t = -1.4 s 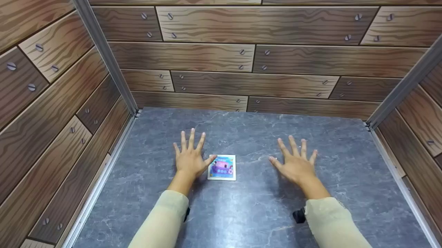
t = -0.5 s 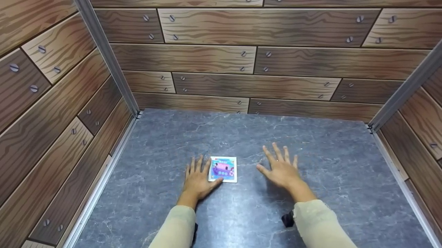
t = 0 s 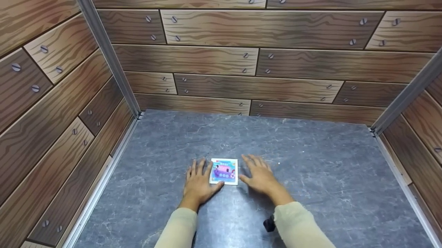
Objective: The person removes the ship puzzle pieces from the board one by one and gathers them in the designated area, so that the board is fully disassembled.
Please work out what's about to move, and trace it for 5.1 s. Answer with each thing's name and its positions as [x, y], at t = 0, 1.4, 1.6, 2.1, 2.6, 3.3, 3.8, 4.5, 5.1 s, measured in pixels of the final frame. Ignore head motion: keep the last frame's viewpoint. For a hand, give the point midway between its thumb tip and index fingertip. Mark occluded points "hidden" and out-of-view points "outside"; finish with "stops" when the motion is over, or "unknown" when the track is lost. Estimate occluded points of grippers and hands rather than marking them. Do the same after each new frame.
right hand: [247, 167] [226, 166] [225, 166] [226, 166] [229, 166] [227, 167] stops

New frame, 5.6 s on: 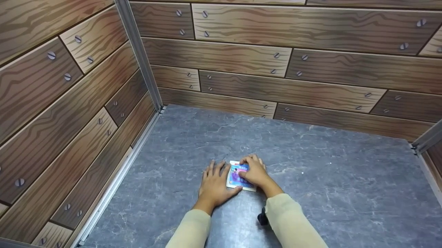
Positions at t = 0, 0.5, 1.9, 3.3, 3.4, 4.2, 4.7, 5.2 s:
right hand: [246, 171] [248, 171] [258, 173] [251, 171] stops

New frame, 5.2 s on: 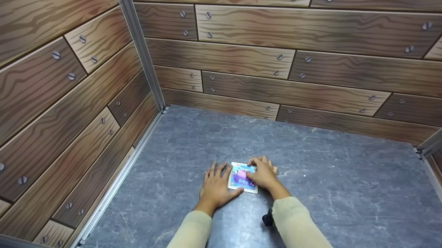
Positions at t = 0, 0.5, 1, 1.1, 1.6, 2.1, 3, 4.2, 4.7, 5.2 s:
light blue, white and pink corner puzzle piece: [236, 169] [236, 169] [236, 169] [236, 169] [236, 169] [236, 168] [236, 168] [237, 167] [254, 166] [276, 169]
right hand: [253, 172] [251, 169] [249, 170] [249, 170] [245, 170] [245, 170] [244, 170] [245, 169] [260, 170] [283, 172]

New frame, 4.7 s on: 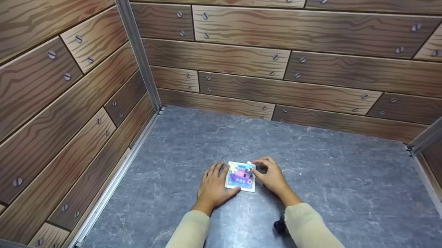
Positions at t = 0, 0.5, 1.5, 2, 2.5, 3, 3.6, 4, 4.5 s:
light blue, white and pink corner puzzle piece: [251, 165] [273, 168] [283, 171] stops
right hand: [257, 169] [279, 170] [290, 173] [287, 166] [256, 168] [250, 170] stops

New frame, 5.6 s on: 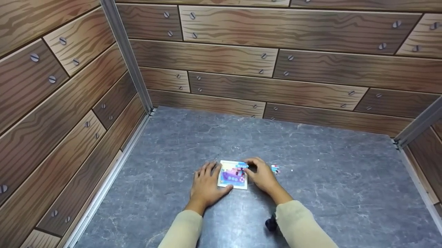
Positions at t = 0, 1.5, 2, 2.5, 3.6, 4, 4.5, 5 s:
blue and pink edge puzzle piece: [242, 166] [291, 171] stops
right hand: [250, 168] [300, 172] [299, 174] [298, 173] [290, 164] [262, 167] [247, 171] [246, 172]

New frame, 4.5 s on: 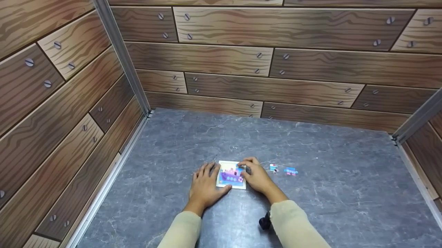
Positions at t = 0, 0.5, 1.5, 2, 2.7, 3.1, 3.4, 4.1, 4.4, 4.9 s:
sky blue corner puzzle piece: [240, 168] [240, 169] [240, 168] [239, 168] [239, 167] [240, 167] [241, 167] [247, 167] [258, 167] [279, 168]
right hand: [245, 170] [244, 172] [244, 171] [244, 170] [245, 168] [246, 168] [247, 167] [253, 167] [264, 167] [285, 168]

